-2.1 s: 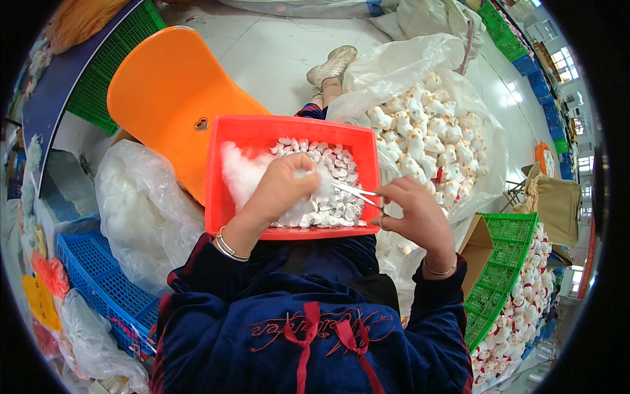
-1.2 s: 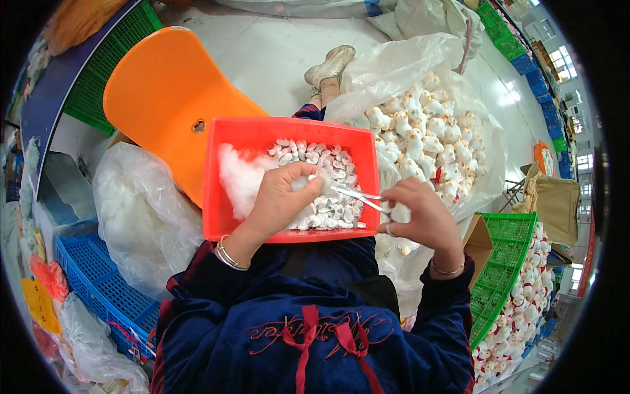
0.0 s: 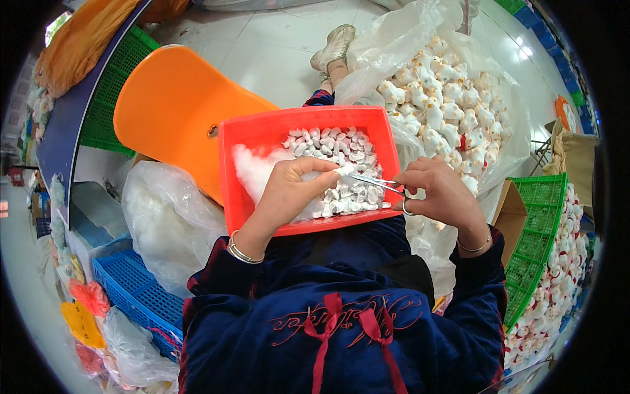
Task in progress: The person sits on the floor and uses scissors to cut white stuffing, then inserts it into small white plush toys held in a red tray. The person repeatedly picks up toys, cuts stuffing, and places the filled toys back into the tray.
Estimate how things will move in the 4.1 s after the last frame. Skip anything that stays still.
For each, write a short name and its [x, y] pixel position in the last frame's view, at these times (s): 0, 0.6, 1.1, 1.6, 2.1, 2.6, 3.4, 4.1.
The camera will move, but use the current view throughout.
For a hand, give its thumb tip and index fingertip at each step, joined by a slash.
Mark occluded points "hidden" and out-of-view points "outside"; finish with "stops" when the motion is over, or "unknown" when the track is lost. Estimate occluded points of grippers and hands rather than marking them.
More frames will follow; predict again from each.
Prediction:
metal scissor-style forceps: [380, 183] [388, 186] [392, 176] [379, 181] [356, 195] [360, 191] [365, 178] [370, 171]
wad of white stuffing: [310, 207] [322, 184] [318, 202] [320, 206] [301, 187] [307, 182] [313, 201] [307, 199]
small white plush piece: [340, 172] [348, 174] [338, 168] [345, 176] [295, 136] [296, 133] [328, 169] [326, 161]
left hand: [333, 179]/[338, 173] [344, 181]/[348, 168] [337, 168]/[338, 167] [343, 174]/[345, 174] [282, 136]/[293, 136] [287, 133]/[296, 132] [331, 170]/[333, 170] [321, 161]/[326, 159]
right hand: [404, 207]/[398, 186] [412, 208]/[405, 190] [419, 203]/[411, 169] [406, 201]/[399, 184] [373, 225]/[371, 178] [377, 218]/[370, 194] [390, 199]/[383, 174] [396, 192]/[388, 168]

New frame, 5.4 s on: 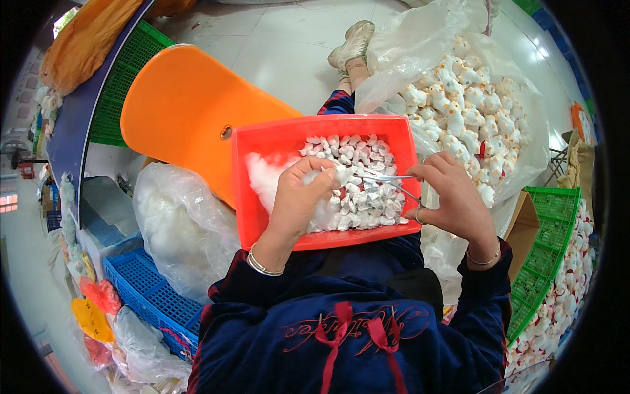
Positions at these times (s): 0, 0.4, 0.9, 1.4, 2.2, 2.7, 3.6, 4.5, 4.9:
metal scissor-style forceps: [388, 181] [375, 183] [376, 188] [369, 204] [370, 180] [363, 177] [364, 177] [378, 186] [376, 188]
wad of white stuffing: [321, 213] [326, 213] [328, 214] [325, 188] [315, 168] [312, 168] [314, 168] [320, 215] [319, 216]
small white plush piece: [342, 173] [340, 172] [341, 170] [347, 160] [332, 149] [328, 146] [327, 149] [341, 177] [337, 178]
left hand: [333, 173]/[335, 171] [333, 170]/[335, 170] [337, 174]/[340, 166] [345, 173]/[342, 160] [331, 159]/[335, 154] [329, 155]/[330, 148] [332, 159]/[332, 152] [334, 178]/[338, 172] [334, 177]/[338, 170]
right hand: [411, 213]/[411, 177] [389, 213]/[393, 175] [394, 217]/[394, 191] [368, 240]/[378, 232] [382, 214]/[392, 186] [371, 214]/[380, 186] [376, 210]/[384, 177] [407, 215]/[405, 185] [402, 218]/[400, 184]

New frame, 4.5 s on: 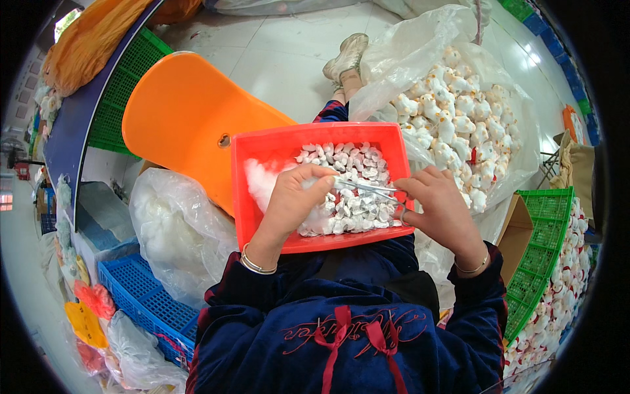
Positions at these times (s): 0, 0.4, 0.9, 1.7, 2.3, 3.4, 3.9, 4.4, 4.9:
metal scissor-style forceps: [372, 190] [371, 192] [370, 195] [368, 194] [367, 203] [348, 205] [356, 208] [360, 198] [368, 199]
wad of white stuffing: [317, 219] [316, 219] [323, 222] [326, 220] [317, 222] hidden [301, 240] [308, 230] [309, 224]
small white fabric piece: hidden hidden hidden hidden hidden hidden [317, 199] [319, 185] [326, 187]
left hand: [330, 182]/[334, 177] [330, 180]/[334, 174] [341, 189]/[345, 175] [336, 185]/[342, 174] [328, 189]/[331, 184] [291, 209]/[285, 204] [312, 204]/[328, 196] [320, 191]/[321, 185] [319, 183]/[327, 185]
right hand: [401, 217]/[398, 188] [397, 220]/[394, 188] [388, 224]/[388, 204] [388, 222]/[389, 199] [389, 231]/[387, 210] [378, 206]/[374, 200] [375, 232]/[364, 208] [382, 227]/[375, 200] [392, 223]/[390, 200]

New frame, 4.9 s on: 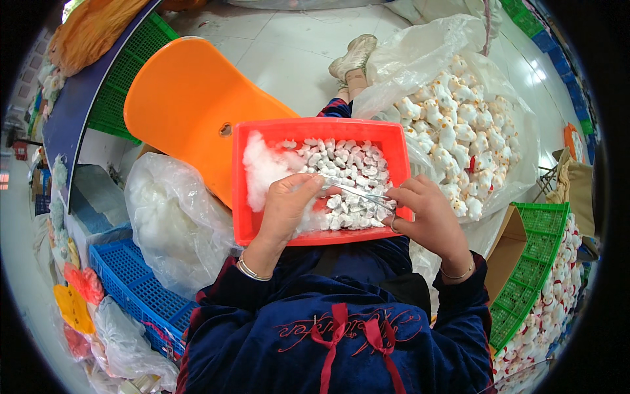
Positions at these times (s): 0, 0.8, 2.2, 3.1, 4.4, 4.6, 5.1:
metal scissor-style forceps: [367, 197] [360, 206] [353, 210] [359, 220] [364, 209] stops
wad of white stuffing: [306, 218] [319, 222] [315, 217] [306, 230] [326, 225] [323, 222] [324, 216]
small white fabric piece: [326, 181] [330, 188] [326, 185] [332, 202] [338, 186] [339, 186] [341, 182]
left hand: [320, 177]/[327, 180] [327, 186]/[329, 181] [321, 183]/[319, 181] [332, 200]/[334, 200] [334, 181]/[352, 177] [332, 182]/[348, 172] [337, 190]/[336, 178]
right hand: [390, 222]/[389, 199] [370, 245]/[378, 217] [357, 252]/[368, 230] [369, 252]/[379, 234] [377, 247]/[385, 222] stops

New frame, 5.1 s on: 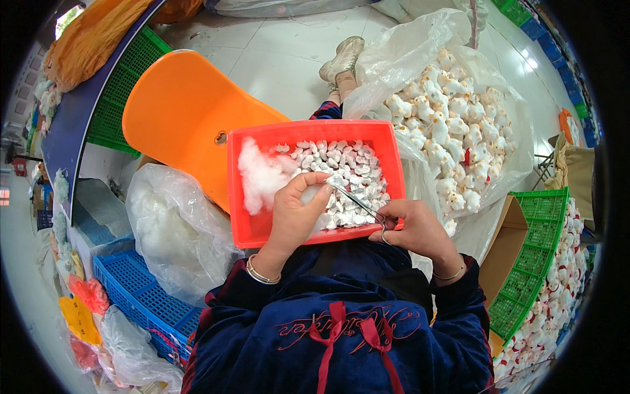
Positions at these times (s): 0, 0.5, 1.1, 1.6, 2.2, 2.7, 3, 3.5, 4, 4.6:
metal scissor-style forceps: [361, 205] [360, 211] [357, 208] [357, 208] [361, 206] [370, 222] [388, 215] [392, 215] [385, 209] [382, 212]
wad of white stuffing: [318, 215] [325, 224] [314, 219] [310, 202] [314, 216] [308, 230] [285, 212] [291, 211] [317, 222] [318, 220]
small white fabric piece: [333, 181] [333, 188] [329, 185] [334, 186] [330, 184] [339, 202] [358, 196] [360, 197] [350, 195] [346, 193]
left hand: [329, 189]/[328, 178] [332, 193]/[334, 186] [325, 181]/[326, 179] [329, 188]/[327, 183] [325, 187]/[326, 177] [338, 202]/[341, 202] [308, 181]/[311, 174] [316, 182]/[315, 186] [345, 188]/[337, 206] [338, 187]/[341, 186]
right hand: [374, 238]/[382, 221] [366, 243]/[374, 225] [363, 243]/[372, 225] [363, 251]/[368, 219] [369, 239]/[379, 222] [382, 251]/[386, 237] [396, 246]/[403, 235] [402, 246]/[410, 233] [411, 228]/[410, 211] [404, 238]/[406, 214]

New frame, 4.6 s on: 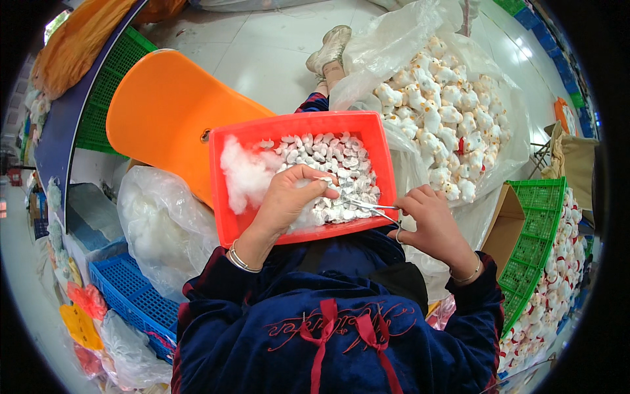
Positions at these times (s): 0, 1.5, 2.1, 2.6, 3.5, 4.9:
metal scissor-style forceps: [372, 207] [358, 206] [357, 206] [351, 207] [362, 217] [366, 208]
wad of white stuffing: [304, 217] [314, 221] [314, 223] [314, 219] [297, 227] [307, 219]
left hand: [324, 182]/[327, 181] [325, 183]/[329, 188] [322, 185]/[328, 191] [319, 186]/[322, 184] [329, 198]/[328, 197] [328, 189]/[332, 186]
right hand: [395, 232]/[397, 208] [369, 240]/[386, 224] [368, 239]/[373, 216] [357, 248]/[364, 218] [374, 252]/[380, 238] [383, 242]/[398, 230]

